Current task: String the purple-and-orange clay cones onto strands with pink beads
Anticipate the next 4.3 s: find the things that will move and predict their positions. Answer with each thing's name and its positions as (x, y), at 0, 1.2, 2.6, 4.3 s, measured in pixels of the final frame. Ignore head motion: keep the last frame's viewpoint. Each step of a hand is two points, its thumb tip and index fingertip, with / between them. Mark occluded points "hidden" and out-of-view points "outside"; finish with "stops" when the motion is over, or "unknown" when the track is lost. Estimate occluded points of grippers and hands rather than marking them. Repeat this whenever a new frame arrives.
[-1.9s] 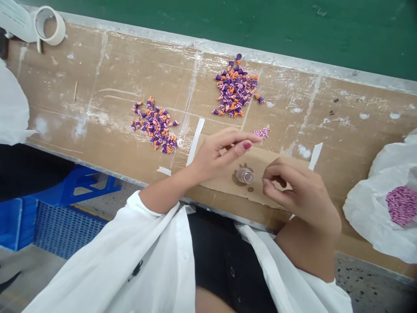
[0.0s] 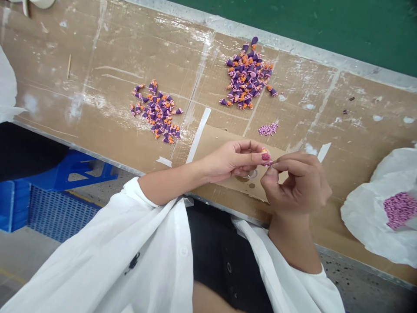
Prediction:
left hand: (289, 162)/(261, 159) (286, 168)/(263, 158) (181, 109)/(179, 110) (278, 179)/(262, 168)
right hand: (269, 165)/(270, 176) (267, 169)/(271, 172) (279, 143)/(278, 146) (259, 165)/(265, 171)

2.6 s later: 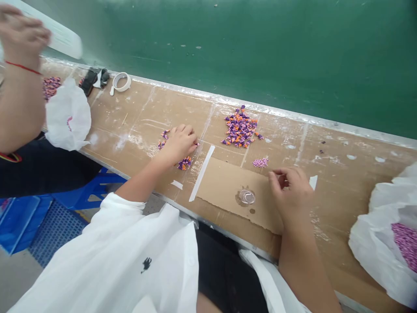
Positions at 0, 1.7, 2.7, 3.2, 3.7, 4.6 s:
purple-and-orange clay cone: hidden (258, 187) (257, 187) (262, 190) (261, 192) (239, 162)
left hand: (194, 145)/(193, 146) (266, 199)/(256, 191) (266, 190)/(254, 191) (265, 193)/(258, 196) (260, 194)/(256, 196) (247, 163)/(245, 155)
right hand: (271, 173)/(271, 175) (255, 189)/(260, 194) (259, 189)/(259, 193) (260, 191)/(262, 196) (263, 193)/(267, 200) (253, 196)/(258, 204)

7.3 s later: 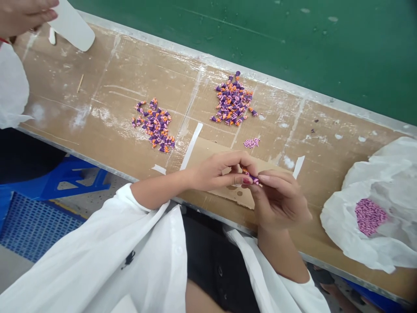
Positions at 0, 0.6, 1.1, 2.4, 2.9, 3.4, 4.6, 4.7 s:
purple-and-orange clay cone: hidden hidden hidden (179, 102) (241, 147) (243, 160) (250, 172) (250, 172)
left hand: (256, 183)/(249, 179) (253, 178)/(245, 176) (230, 94)/(241, 84) (180, 104)/(177, 104) (254, 150)/(238, 144) (251, 164)/(247, 162) (251, 177)/(248, 177) (251, 177)/(249, 178)
right hand: (246, 183)/(263, 176) (252, 182)/(257, 175) (267, 171)/(266, 164) (267, 168)/(267, 164) (258, 148)/(254, 149) (261, 154)/(261, 160) (249, 172)/(252, 179) (248, 172)/(251, 180)

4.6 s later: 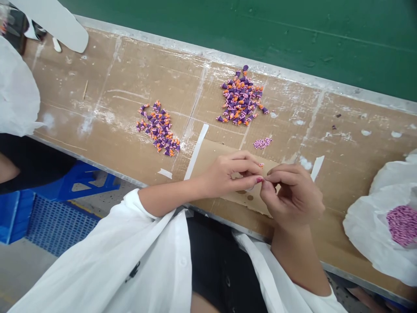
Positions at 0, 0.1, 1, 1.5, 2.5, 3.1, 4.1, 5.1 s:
purple-and-orange clay cone: (261, 177) (261, 178) (249, 156) (247, 155) (257, 174) (257, 187) (199, 105) (143, 90)
left hand: (263, 184)/(259, 183) (263, 184)/(261, 183) (254, 160)/(259, 149) (259, 163)/(248, 152) (261, 177)/(257, 169) (270, 193)/(257, 180) (190, 103)/(194, 92) (139, 86)/(135, 88)
right hand: (260, 178)/(264, 186) (259, 178)/(264, 187) (252, 188)/(259, 197) (253, 189)/(259, 198) (263, 180)/(263, 190) (262, 180)/(260, 189) (280, 150)/(278, 170) (296, 121)/(297, 122)

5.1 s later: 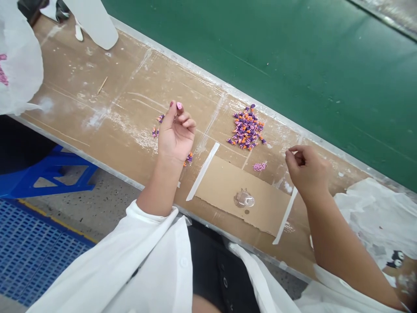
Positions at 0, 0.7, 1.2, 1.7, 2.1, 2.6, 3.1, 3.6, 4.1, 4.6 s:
purple-and-orange clay cone: (179, 106) (200, 115) (243, 154) (265, 204) (266, 200) (266, 202) (267, 203) (257, 181) (257, 180) (262, 192)
left hand: (174, 101)/(174, 104) (197, 110)/(197, 112) (254, 152)/(245, 150) (284, 208)/(267, 207) (282, 207)/(261, 207) (284, 214)/(259, 209) (283, 209)/(262, 207) (267, 187)/(265, 178) (270, 187)/(260, 175) (273, 192)/(263, 189)
right hand: (287, 154)/(286, 154) (271, 145)/(267, 145) (273, 148)/(276, 153) (267, 200)/(269, 204) (262, 205)/(266, 203) (260, 204)/(264, 208) (267, 205)/(270, 212) (259, 203)/(260, 210) (260, 202)/(261, 209) (262, 198)/(263, 202)

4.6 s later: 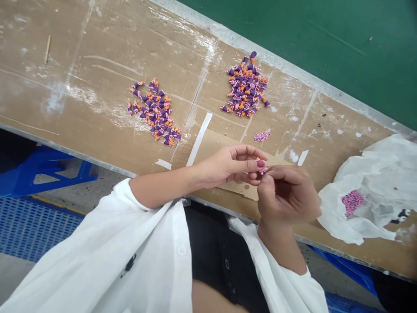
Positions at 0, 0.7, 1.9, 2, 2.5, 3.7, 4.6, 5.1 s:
large pile of purple-and-orange clay cones: (246, 87) (246, 87) (270, 90) (267, 89) (290, 40) (376, 37) stops
purple-and-orange clay cone: hidden hidden hidden hidden hidden hidden (170, 79) (279, 153)
left hand: (275, 166)/(263, 162) (281, 169)/(262, 164) (242, 120)/(248, 92) (242, 124)/(252, 84) (273, 67)/(269, 51) (158, 97)/(161, 101) (185, 79)/(178, 87) (300, 152)/(276, 147)
right hand: (262, 173)/(263, 177) (262, 176)/(260, 176) (311, 159)/(303, 161) (316, 161)/(306, 163) (318, 170)/(305, 170) (306, 174)/(295, 176) (304, 167)/(290, 168) (279, 162)/(270, 158)

